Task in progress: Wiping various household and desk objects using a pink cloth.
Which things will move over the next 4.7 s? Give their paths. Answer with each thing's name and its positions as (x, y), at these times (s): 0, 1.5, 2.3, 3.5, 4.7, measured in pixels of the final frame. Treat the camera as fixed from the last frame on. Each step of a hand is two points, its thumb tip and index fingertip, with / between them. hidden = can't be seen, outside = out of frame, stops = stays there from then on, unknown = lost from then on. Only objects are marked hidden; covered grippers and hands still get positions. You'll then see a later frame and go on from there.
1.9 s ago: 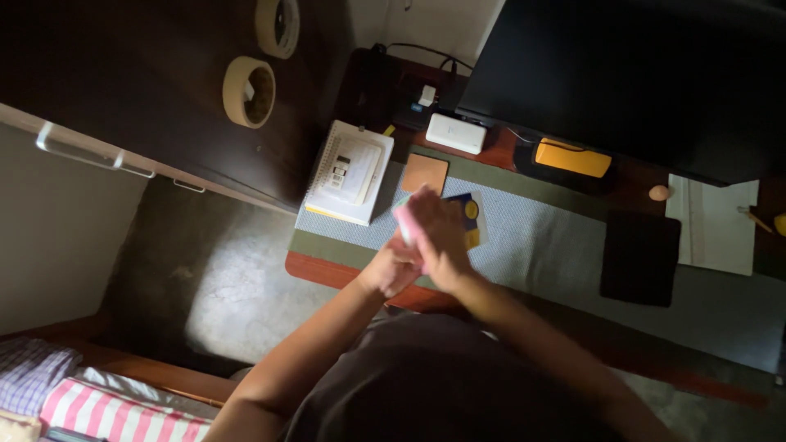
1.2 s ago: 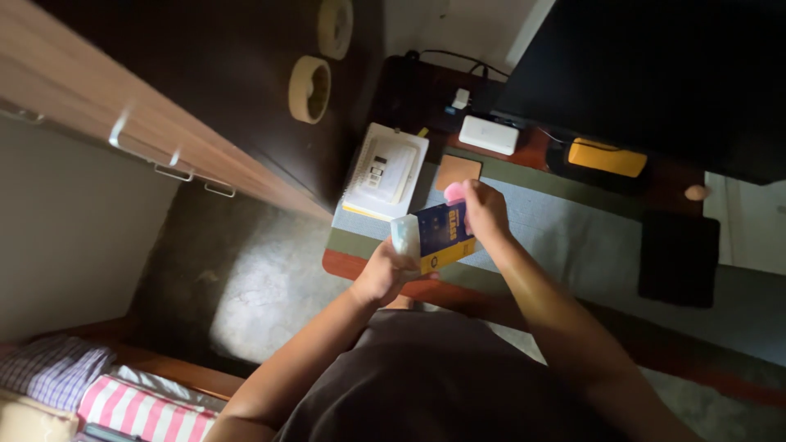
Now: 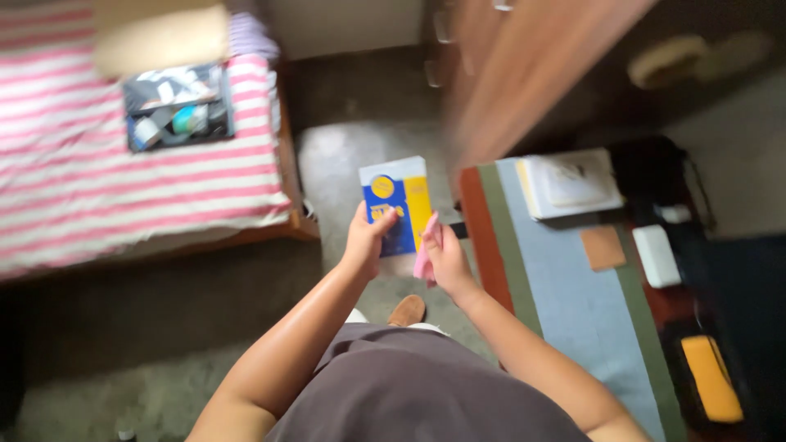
pink cleaning cloth: (426, 248) (186, 205) (260, 205) (488, 285) (616, 234)
blue and yellow screen protector package: (397, 209) (150, 181) (231, 175) stops
small spiral notepad: (572, 182) (572, 182) (572, 182) (572, 182) (646, 230)
left hand: (397, 209)/(392, 198) (146, 171)/(142, 164) (212, 186)/(223, 198) (471, 214)/(474, 213) (613, 242)/(638, 245)
right hand: (429, 230)/(431, 214) (178, 179)/(173, 200) (253, 196)/(254, 190) (509, 296)/(503, 280) (608, 248)/(631, 240)

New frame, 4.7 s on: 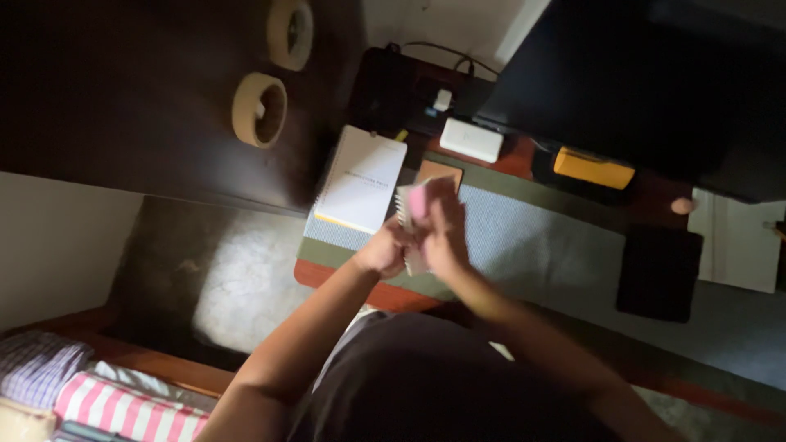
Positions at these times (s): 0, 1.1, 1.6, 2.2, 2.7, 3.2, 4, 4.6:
pink cleaning cloth: (421, 200) (479, 258) (469, 274) (435, 215) (409, 223) (402, 189) (439, 181) hidden
small spiral notepad: (420, 227) (467, 259) (445, 265) (431, 278) stops
white spiral notebook with printed title: (361, 179) (361, 179) (361, 179) (361, 179) (364, 192) (406, 243) (463, 259) (466, 236)
left hand: (420, 239)/(438, 204) (457, 238)/(431, 200) (442, 252)/(425, 234) (335, 213)/(314, 199) (336, 228)/(337, 228) (386, 283)/(388, 229) (426, 299)/(440, 241) (429, 243)/(413, 222)
right hand: (429, 217)/(433, 191) (491, 229)/(447, 226) (476, 256)/(467, 266) (442, 209)/(440, 213) (410, 220)/(406, 220) (392, 208)/(398, 199) (440, 182)/(447, 202) (469, 241)/(465, 235)

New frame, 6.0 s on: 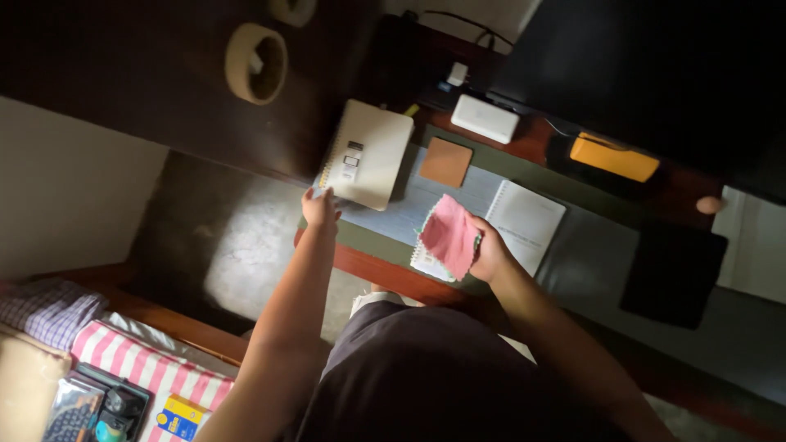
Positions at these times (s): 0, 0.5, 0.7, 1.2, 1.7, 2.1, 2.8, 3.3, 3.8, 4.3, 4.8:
pink cleaning cloth: (450, 236) (444, 242) (435, 239) (406, 219) (480, 179) (462, 188) (518, 253) (548, 286) (532, 242) (428, 220) (417, 197)
cream spiral notebook with stickers: (366, 155) (366, 167) (352, 172) (439, 193) (456, 241) (461, 258) (490, 218) (547, 242) (527, 238) stops
yellow book titled estimate: hidden (364, 150) (364, 150) (364, 150) (364, 150) (364, 150) (364, 150) (364, 150) (364, 150) (363, 155) (370, 174)
left hand: (329, 191)/(310, 188) (335, 203)/(336, 200) (326, 195)/(343, 184) (404, 228)/(421, 215) (425, 250)/(434, 225) (425, 253)/(438, 229) (426, 207)/(415, 179) (482, 260)/(478, 220) (467, 252)/(464, 232) (348, 195)/(316, 174) (351, 210)/(354, 190)
right hand: (470, 213)/(444, 211) (462, 218)/(436, 214) (461, 208)/(423, 212) (427, 226)/(417, 207) (466, 201)/(474, 172) (471, 199)/(471, 190) (474, 220)/(432, 214) (562, 253)/(542, 245) (530, 251)/(542, 249) (436, 218)/(432, 213) (417, 214)/(420, 190)

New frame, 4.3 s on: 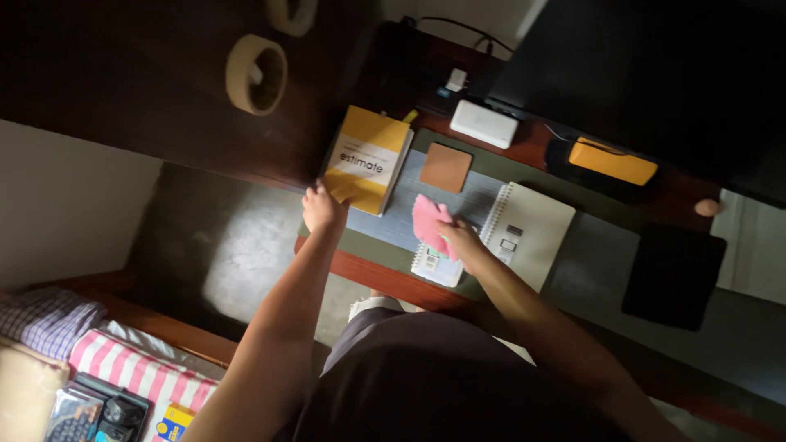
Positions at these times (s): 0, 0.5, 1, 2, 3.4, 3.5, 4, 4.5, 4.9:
pink cleaning cloth: (431, 223) (420, 202) (437, 202) hidden (534, 286) (536, 285) (540, 287) (541, 278) (519, 280)
small spiral notepad: (438, 259) (438, 259) hidden hidden (441, 252) (441, 251) (522, 242) (516, 244) (481, 266)
yellow book titled estimate: (366, 160) (374, 179) (449, 218) (486, 236) (518, 243) (520, 244) (522, 246) (516, 246) (482, 266)
left hand: (351, 200)/(318, 178) (355, 215)/(357, 195) (408, 251)/(419, 214) (420, 257)/(445, 229) (429, 257)/(409, 230) (429, 252)/(419, 240) (505, 241)/(493, 228) (507, 247)/(488, 232) (470, 274)/(471, 257)
right hand: (439, 222)/(435, 217) (421, 218)/(423, 195) (432, 209)/(433, 182) (526, 193)/(491, 181) (523, 271)/(536, 268) (524, 265)/(532, 266) (542, 263)/(542, 263) (539, 257)/(539, 255) (508, 259)/(509, 257)

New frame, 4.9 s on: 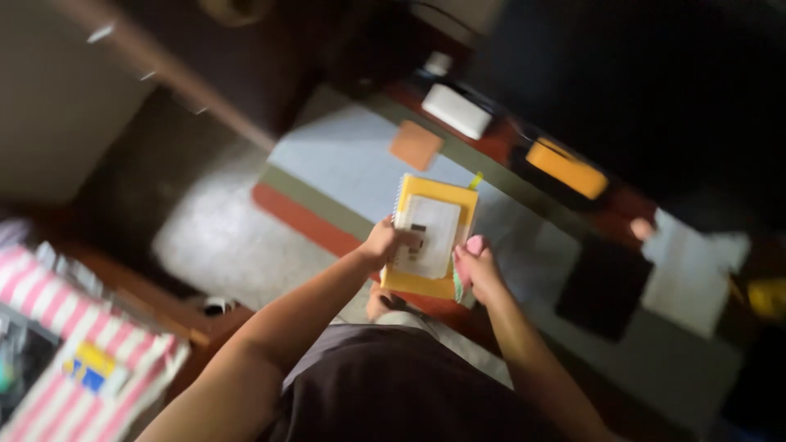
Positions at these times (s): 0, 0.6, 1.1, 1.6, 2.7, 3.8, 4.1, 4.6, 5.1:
pink cleaning cloth: (465, 266) (240, 370) outside (154, 350) (110, 351) outside outside (325, 349) (431, 247)
blue and yellow screen protector package: (95, 367) (95, 367) (95, 367) (95, 367) (68, 357) (60, 382) (60, 382) (60, 382) hidden
small spiral notepad: (429, 236) (194, 400) outside outside (88, 372) (61, 384) (61, 384) (61, 384) hidden
yellow book titled estimate: (430, 237) (185, 408) outside outside (80, 372) (71, 376) (71, 376) (71, 376) hidden
left hand: (417, 241)/(421, 227) (176, 426)/(167, 418) outside outside (79, 382)/(81, 375) outside (60, 437)/(75, 418) (285, 327)/(287, 326) (383, 171)/(382, 160)
right hand: (458, 244)/(460, 243) (219, 371)/(213, 365) outside (129, 348)/(135, 341) (93, 351)/(97, 345) outside outside/(33, 430) (337, 348)/(341, 327) (449, 247)/(453, 237)

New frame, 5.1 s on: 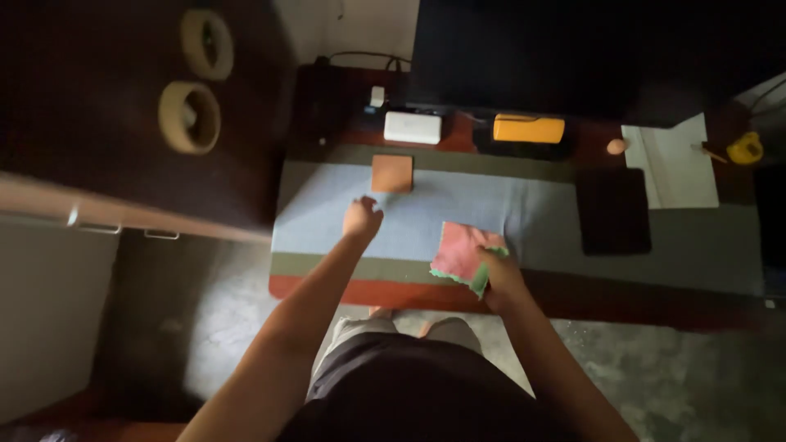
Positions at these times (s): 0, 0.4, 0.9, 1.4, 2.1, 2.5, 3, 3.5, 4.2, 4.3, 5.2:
pink cleaning cloth: (465, 255) (464, 227) (452, 171) (445, 176) (445, 175) (398, 198) (442, 193) (431, 193) (427, 205) (417, 191) (381, 257)
white power bank: (413, 128) (413, 128) (411, 126) (412, 145) (422, 178) (442, 182) (413, 196) (395, 170) (406, 207) (398, 200) (363, 229)
left hand: (380, 210)/(374, 201) (401, 185)/(388, 156) (394, 155)/(385, 141) (380, 141)/(390, 147) (391, 163)/(416, 162) (385, 175)/(426, 185) (381, 162)/(408, 177) (409, 177)/(419, 171) (417, 237)/(389, 185) (400, 209)/(374, 176) (344, 228)/(378, 201)
right hand: (481, 248)/(479, 237) (472, 217)/(469, 219) (455, 156)/(449, 144) (450, 169)/(437, 165) (443, 191)/(447, 158) (396, 196)/(403, 168) (424, 200)/(433, 191) (419, 192)/(418, 185) (427, 176)/(419, 184) (427, 176)/(407, 183) (377, 260)/(373, 207)

